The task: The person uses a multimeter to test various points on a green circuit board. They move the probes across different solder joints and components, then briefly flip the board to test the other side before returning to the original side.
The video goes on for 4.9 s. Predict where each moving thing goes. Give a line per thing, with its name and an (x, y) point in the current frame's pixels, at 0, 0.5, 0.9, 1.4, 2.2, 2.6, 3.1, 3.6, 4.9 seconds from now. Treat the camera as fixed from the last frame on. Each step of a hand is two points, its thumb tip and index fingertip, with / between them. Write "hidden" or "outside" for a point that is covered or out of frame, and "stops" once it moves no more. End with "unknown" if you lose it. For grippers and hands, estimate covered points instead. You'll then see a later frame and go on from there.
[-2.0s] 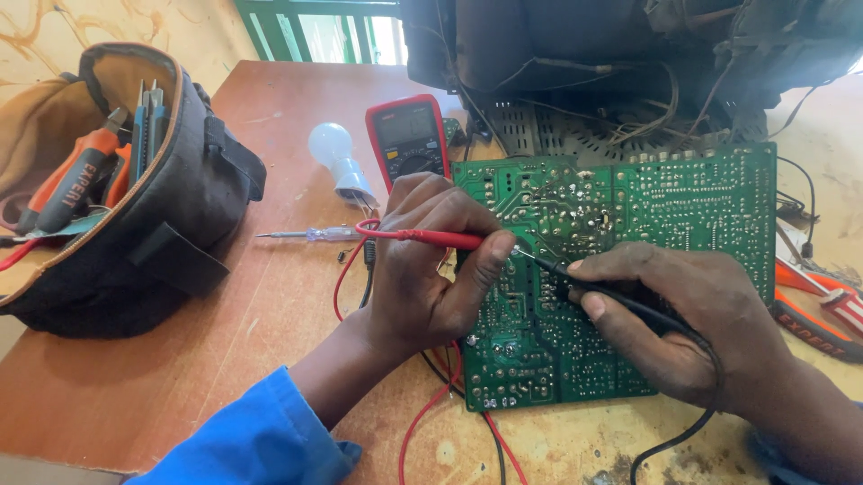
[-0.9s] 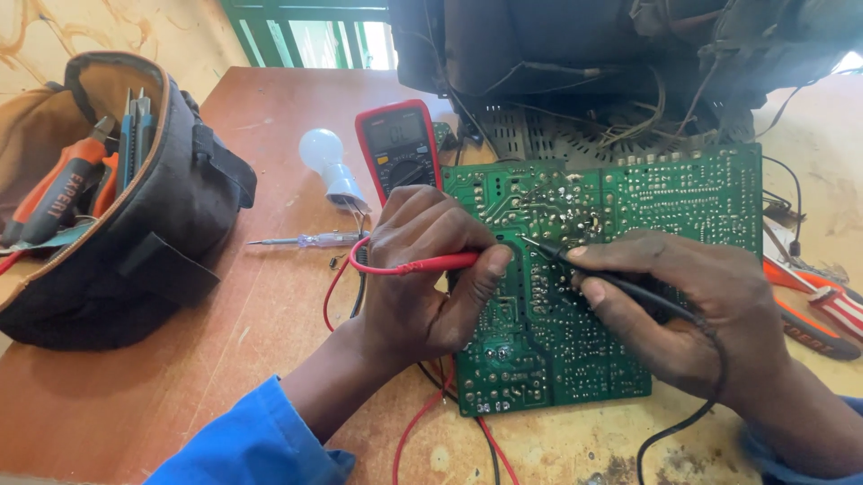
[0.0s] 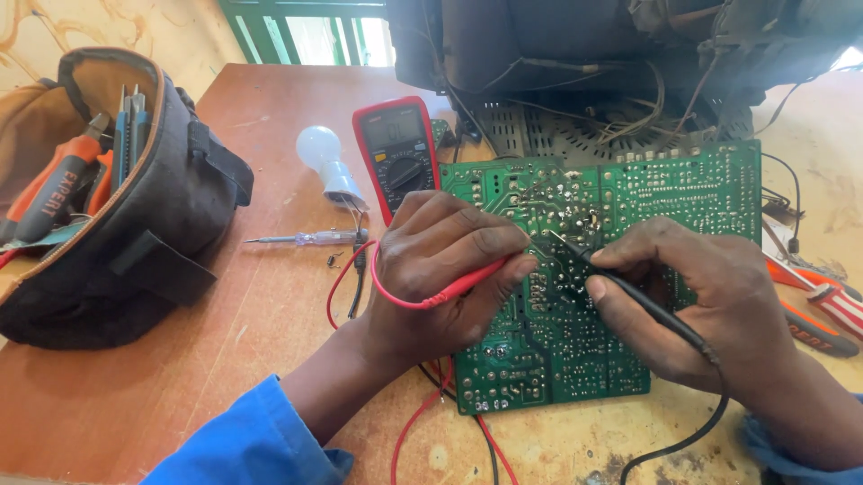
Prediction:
red multimeter probe: (475, 278) (487, 280) (495, 290) (497, 287) (497, 288) (500, 283) (496, 281) (493, 278) (505, 274)
black multimeter probe: (628, 290) (659, 289) (650, 283) (650, 269) (650, 277) (665, 275) (654, 286) (655, 291) (723, 258)
left hand: (532, 255)/(524, 251) (548, 266)/(541, 247) (551, 278)/(562, 249) (553, 276)/(564, 253) (552, 276)/(562, 255) (556, 271)/(557, 251) (550, 264)/(555, 244) (548, 267)/(555, 241) (555, 265)/(559, 233)
right hand: (593, 286)/(603, 273) (615, 273)/(625, 264) (607, 273)/(614, 260) (614, 264)/(621, 250) (607, 267)/(612, 255) (623, 264)/(634, 258) (612, 277)/(623, 272) (612, 278)/(623, 277) (666, 236)/(671, 236)

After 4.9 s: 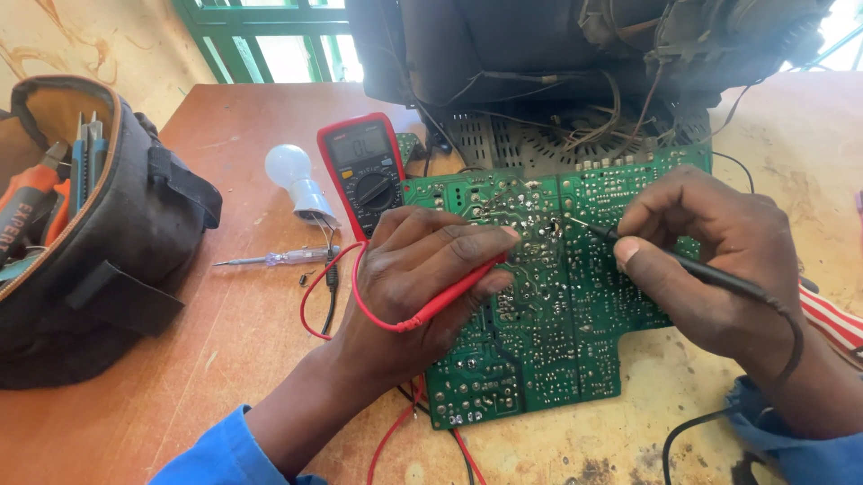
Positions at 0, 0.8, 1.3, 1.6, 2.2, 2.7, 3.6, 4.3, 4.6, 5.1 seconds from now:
red multimeter probe: (461, 287) (489, 294) (486, 299) (487, 299) (490, 299) (488, 301) (485, 295) (480, 298) (437, 315) (444, 318)
black multimeter probe: (674, 260) (683, 241) (677, 244) (678, 243) (695, 238) (700, 239) (698, 237) (701, 233) (651, 281) (624, 299)
left hand: (509, 276)/(512, 244) (532, 268)/(535, 249) (533, 280)/(534, 249) (532, 281)/(536, 247) (533, 284)/(535, 250) (533, 283)/(537, 249) (528, 282)/(537, 250) (524, 287)/(528, 263) (486, 294)/(494, 294) (494, 305)/(493, 308)
right hand: (620, 241)/(626, 240) (627, 224)/(619, 222) (624, 229)/(621, 227) (622, 232)/(618, 228) (635, 225)/(632, 223) (634, 226)/(631, 224) (636, 223)/(631, 220) (633, 222)/(627, 218) (604, 296)/(576, 270) (581, 310)/(555, 297)

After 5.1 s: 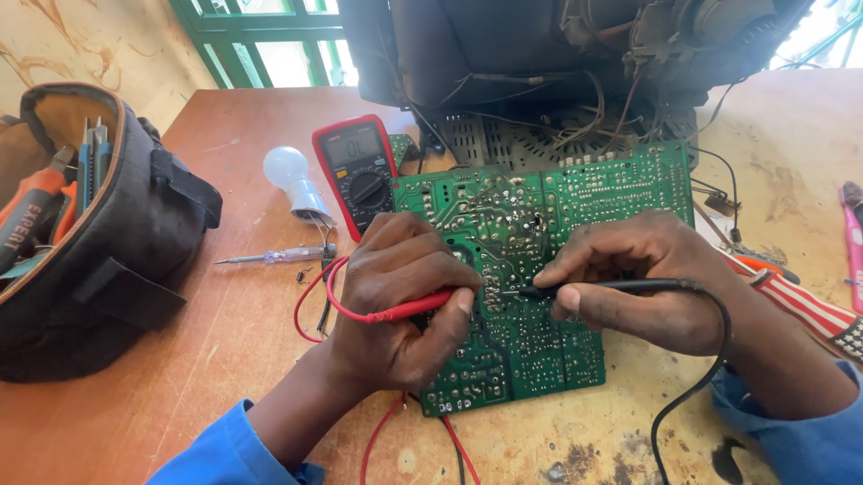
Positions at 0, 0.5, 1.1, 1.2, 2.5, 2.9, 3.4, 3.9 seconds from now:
red multimeter probe: (426, 303) (430, 303) (433, 310) (434, 310) (440, 318) (441, 319) (446, 323) (452, 342)
left hand: (471, 289)/(473, 294) (475, 287)/(477, 296) (477, 296)/(475, 302) (478, 297)/(476, 302) (485, 303)/(485, 308) (484, 303)/(485, 307) (484, 304)/(484, 308) (490, 315)/(478, 318)
right hand: (561, 298)/(537, 287) (552, 288)/(532, 288) (557, 279)/(533, 278) (557, 280)/(532, 277) (557, 280)/(547, 286) (559, 280)/(545, 283) (560, 281)/(548, 289) (559, 293)/(552, 297)

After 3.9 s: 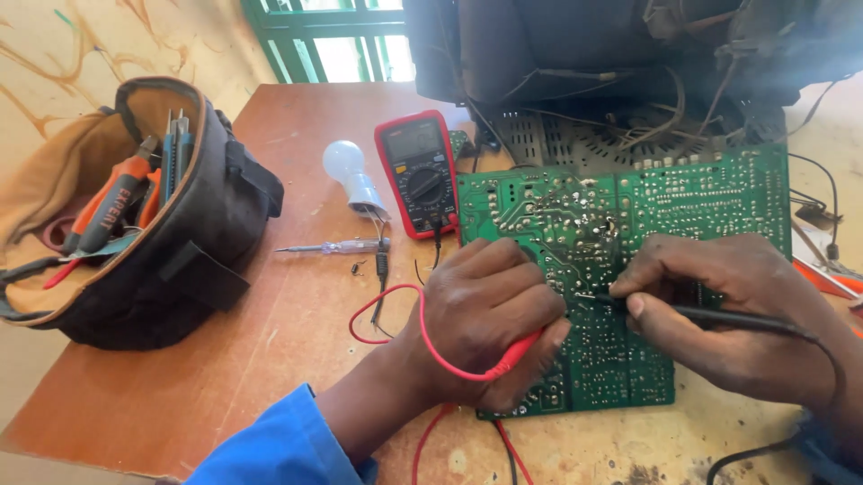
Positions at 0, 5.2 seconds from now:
red multimeter probe: (520, 348) (507, 377)
black multimeter probe: (685, 313) (711, 372)
left hand: (566, 323)/(547, 325) (554, 345)/(564, 322)
right hand: (627, 303)/(618, 307) (633, 351)/(638, 339)

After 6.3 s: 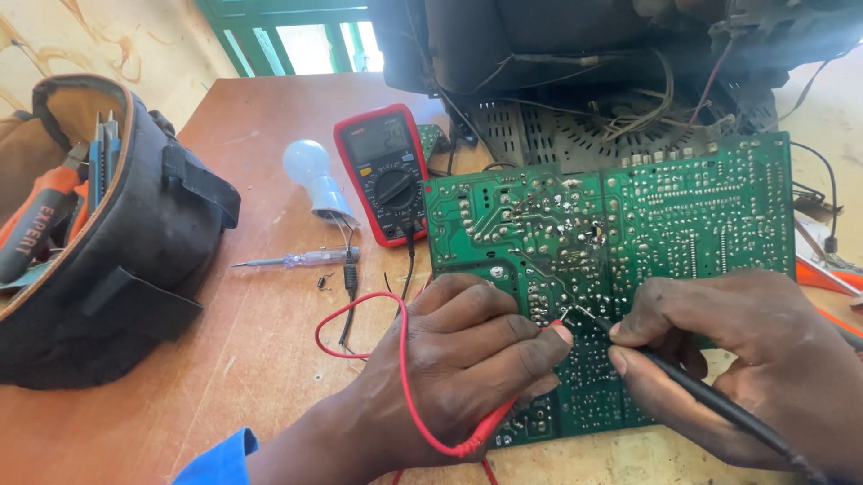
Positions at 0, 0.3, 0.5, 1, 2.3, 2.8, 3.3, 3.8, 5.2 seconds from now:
red multimeter probe: (500, 411) (500, 410) (503, 411) (509, 419) (566, 472) (504, 419) (407, 270) (391, 108) (386, 76)
black multimeter probe: (685, 381) (686, 383) (685, 382) (687, 380) (698, 338) outside outside (838, 182) (793, 142)
green circuit board: (604, 286) (604, 286) (604, 286) (604, 286) (604, 307) (571, 250) (591, 235) (563, 260) (547, 224)
left hand: (559, 377)/(564, 341) (560, 377)/(565, 342) (561, 379)/(565, 342) (561, 378)/(573, 353) (567, 462)/(587, 484) outside/(542, 427) (528, 239)/(511, 237) (485, 169)/(475, 157) (463, 129)/(462, 118)
right hand: (614, 351)/(627, 355) (613, 353)/(627, 358) (614, 350)/(628, 362) (614, 349)/(630, 356) (669, 344)/(611, 309) (782, 227)/(788, 129) (772, 141)/(791, 124) (741, 156)/(755, 141) (722, 136)/(742, 116)

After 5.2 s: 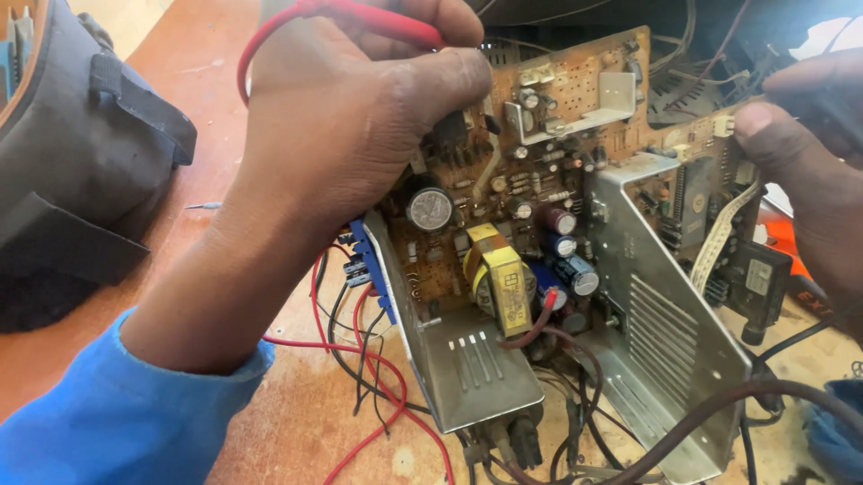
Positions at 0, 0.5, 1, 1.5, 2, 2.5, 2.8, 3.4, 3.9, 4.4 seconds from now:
red multimeter probe: (399, 26) (401, 19) (391, 17) (390, 7) outside outside outside (425, 17) (436, 68) (434, 66)
black multimeter probe: (829, 115) (833, 114) (836, 113) (836, 110) (820, 89) (821, 91) (821, 93) (822, 95) (849, 106) outside
green circuit board: (566, 209) (573, 200) (563, 199) (559, 194) (563, 185) (573, 182) (571, 182) (569, 187) (596, 227) (591, 225)
left hand: (479, 84)/(478, 72) (481, 78)/(472, 82) (476, 68)/(468, 54) (469, 56)/(463, 50) (472, 49)/(460, 40) (475, 48)/(465, 36) (477, 46)/(464, 39) (534, 107)/(495, 39) (564, 141)/(506, 66) (556, 124)/(504, 69)
right hand: (751, 112)/(770, 94) (747, 107)/(744, 113) (744, 101)/(766, 82) (733, 100)/(763, 75) (740, 93)/(759, 74) (744, 90)/(755, 81) (740, 90)/(757, 79) (733, 100)/(755, 86) (780, 130)/(795, 117) (818, 119)/(792, 95)

